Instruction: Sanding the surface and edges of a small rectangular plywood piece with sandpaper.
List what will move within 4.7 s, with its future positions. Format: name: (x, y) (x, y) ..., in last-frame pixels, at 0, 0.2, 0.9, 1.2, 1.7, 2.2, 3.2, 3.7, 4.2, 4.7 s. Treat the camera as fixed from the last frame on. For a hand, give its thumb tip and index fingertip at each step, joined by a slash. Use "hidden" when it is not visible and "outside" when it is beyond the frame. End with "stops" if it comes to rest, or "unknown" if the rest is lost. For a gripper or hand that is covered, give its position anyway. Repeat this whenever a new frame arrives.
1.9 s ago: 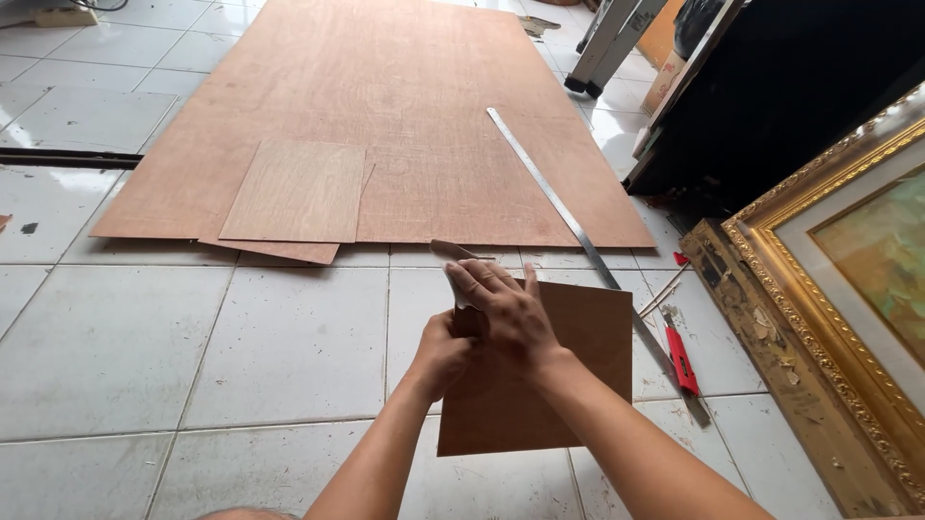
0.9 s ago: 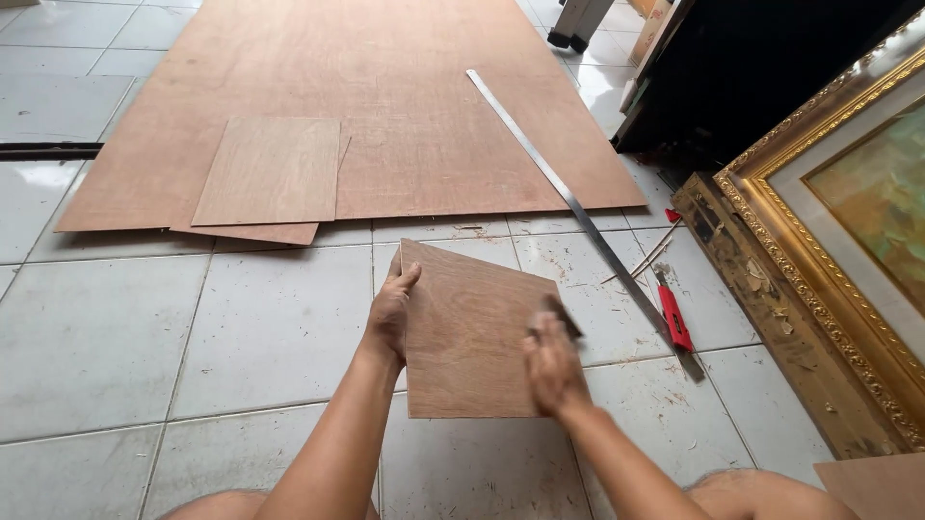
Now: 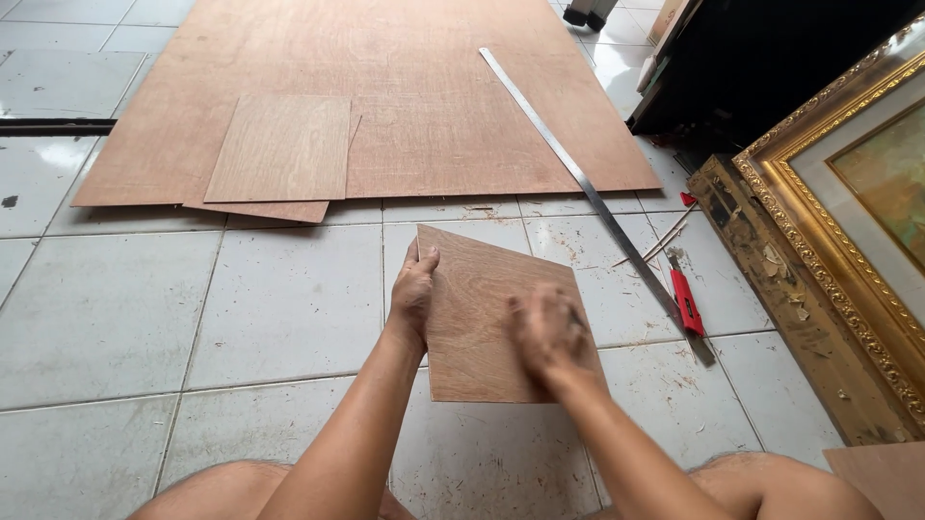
small rectangular plywood piece: (502, 322) (502, 316) (492, 313) (492, 313) (491, 313) (475, 296) (497, 316) (501, 312) (491, 308) (503, 312)
folded sandpaper sheet: (564, 321) (465, 307) (569, 290) (462, 251) (449, 256) (458, 306) (496, 289) (528, 276) (522, 259) (550, 293)
left hand: (432, 252)/(424, 234) (427, 251)/(417, 236) (410, 239)/(408, 225) (392, 232)/(422, 225) (382, 223)/(429, 224) (407, 236)/(400, 209) (423, 244)/(412, 228) (420, 236)/(413, 228) (391, 231)/(414, 224) (440, 242)/(435, 245)
right hand: (505, 296)/(538, 290) (421, 368)/(435, 288) (524, 271)/(535, 256) (425, 269)/(429, 233) (408, 284)/(410, 247) (423, 361)/(428, 295) (440, 328)/(434, 294) (491, 278)/(497, 249) (485, 273)/(484, 255) (495, 314)/(505, 284)

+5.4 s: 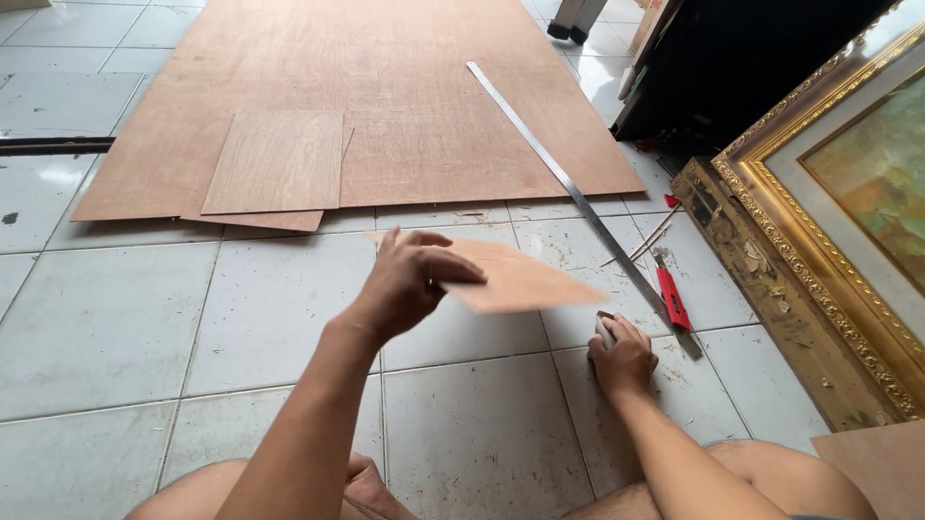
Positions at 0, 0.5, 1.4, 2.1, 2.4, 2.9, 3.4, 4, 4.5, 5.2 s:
small rectangular plywood piece: (499, 276) (495, 276) (490, 289) (484, 286) (488, 288) (495, 292) (491, 298) (485, 298) (474, 301) (476, 306)
folded sandpaper sheet: (607, 335) (644, 340) (496, 313) (493, 298) (493, 305) (476, 263) (463, 244) (461, 277) (450, 310) (571, 335)
left hand: (455, 279)/(481, 273) (438, 294)/(477, 294) (430, 278)/(427, 253) (406, 251)/(419, 250) (409, 253)/(422, 251) (419, 251)/(442, 249) (414, 251)/(442, 254) (404, 246)/(429, 241) (384, 246)/(413, 245) (393, 263)/(404, 249)
right hand: (597, 337)/(604, 319) (582, 297)/(580, 281) (491, 307)/(492, 288) (476, 294)/(470, 288) (482, 293)/(495, 298) (465, 253)/(493, 244) (439, 245)/(454, 222) (416, 306)/(424, 260) (394, 344)/(405, 289) (518, 305)/(529, 286)

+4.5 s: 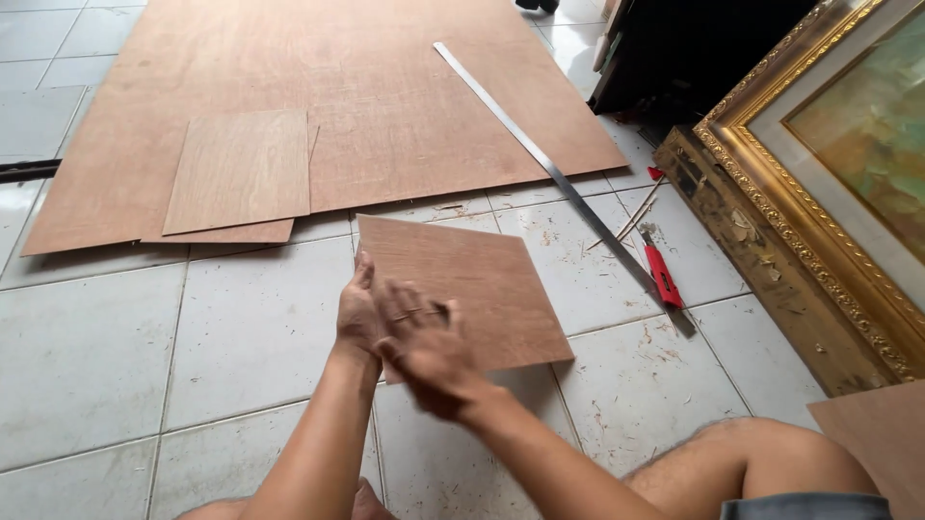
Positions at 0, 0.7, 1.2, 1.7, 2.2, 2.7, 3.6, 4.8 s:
small rectangular plywood piece: (460, 296) (462, 301) (460, 294) (457, 295) (472, 328) (491, 325) (475, 313) (457, 305)
folded sandpaper sheet: (431, 313) (561, 321) (549, 287) (559, 279) (608, 362) (435, 301) (523, 271) hidden
left hand: (360, 248)/(392, 244) (372, 265)/(383, 248) (364, 254)/(393, 245) (364, 246)/(391, 249) (407, 290)/(385, 273) (395, 261)/(402, 264) (395, 243)/(412, 248) (368, 262)/(384, 256)
right hand: (377, 352)/(385, 291) (506, 294)/(516, 274) (497, 258)/(511, 246) (511, 260)/(518, 243) (604, 317)/(604, 305) (434, 275)/(432, 250) (487, 236)/(516, 237) (471, 312)/(464, 276)

